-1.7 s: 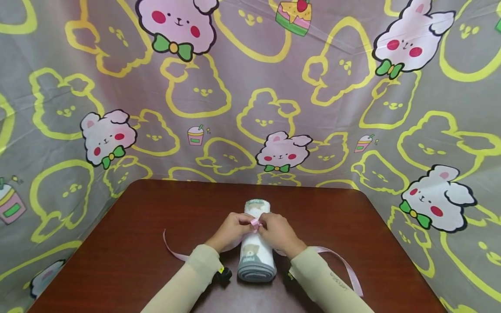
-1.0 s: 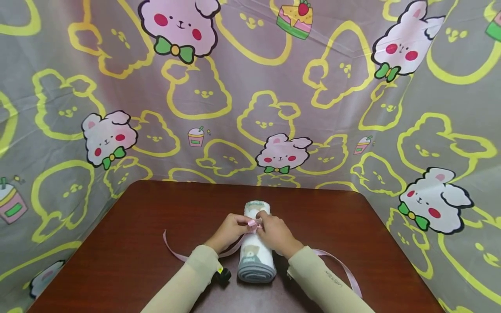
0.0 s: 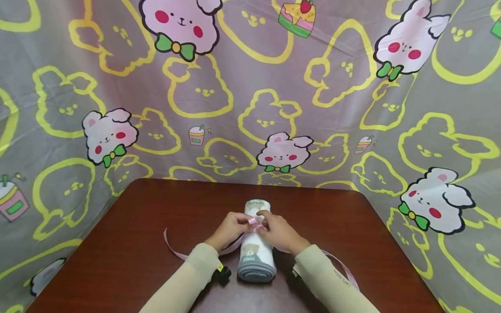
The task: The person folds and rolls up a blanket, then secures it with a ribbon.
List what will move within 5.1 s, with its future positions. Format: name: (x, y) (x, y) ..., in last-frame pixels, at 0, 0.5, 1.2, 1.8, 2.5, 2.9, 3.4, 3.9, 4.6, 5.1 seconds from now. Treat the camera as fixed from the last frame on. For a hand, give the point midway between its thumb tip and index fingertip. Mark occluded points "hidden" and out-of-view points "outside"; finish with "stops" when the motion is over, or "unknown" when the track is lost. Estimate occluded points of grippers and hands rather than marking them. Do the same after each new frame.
left hand: (257, 226) (257, 227) (257, 227) (257, 226) (255, 225) (254, 223) (251, 218) (248, 217) (246, 222) (238, 229)
right hand: (257, 223) (260, 223) (259, 217) (263, 211) (260, 216) (262, 213) (268, 214) (271, 210) (280, 213) (283, 223)

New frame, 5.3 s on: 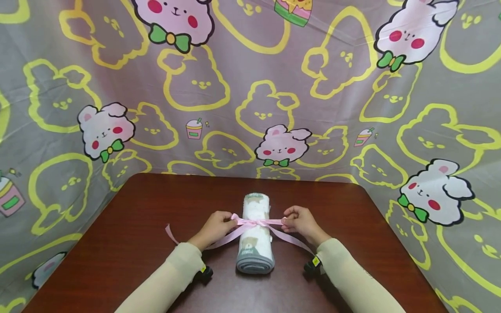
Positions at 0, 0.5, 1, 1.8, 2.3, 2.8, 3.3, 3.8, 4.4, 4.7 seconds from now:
left hand: (235, 225) (236, 224) (239, 209) (241, 210) (241, 208) (244, 231) (242, 233) (247, 232) (254, 226) (254, 228)
right hand: (283, 219) (285, 221) (274, 202) (271, 220) (268, 204) (261, 207) (266, 208) (269, 208) (268, 230) (274, 238)

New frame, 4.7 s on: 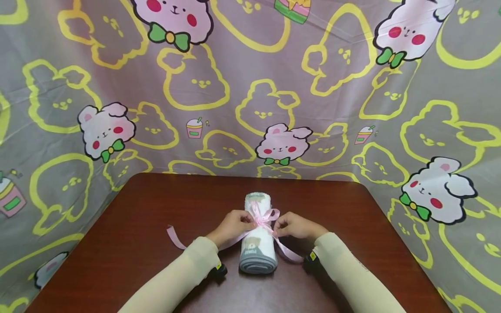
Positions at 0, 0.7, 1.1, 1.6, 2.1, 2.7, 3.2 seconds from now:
rolled white and grey blanket: (258, 233) (258, 233) (258, 233) (258, 233) (258, 233) (258, 231) (252, 224)
pink satin ribbon: (261, 223) (260, 224) (259, 222) (259, 221) (258, 221) (258, 220) (252, 213)
left hand: (255, 227) (254, 228) (250, 205) (242, 211) (244, 224) (246, 233) (240, 225)
right hand: (274, 236) (279, 237) (268, 210) (267, 204) (277, 218) (268, 231) (261, 224)

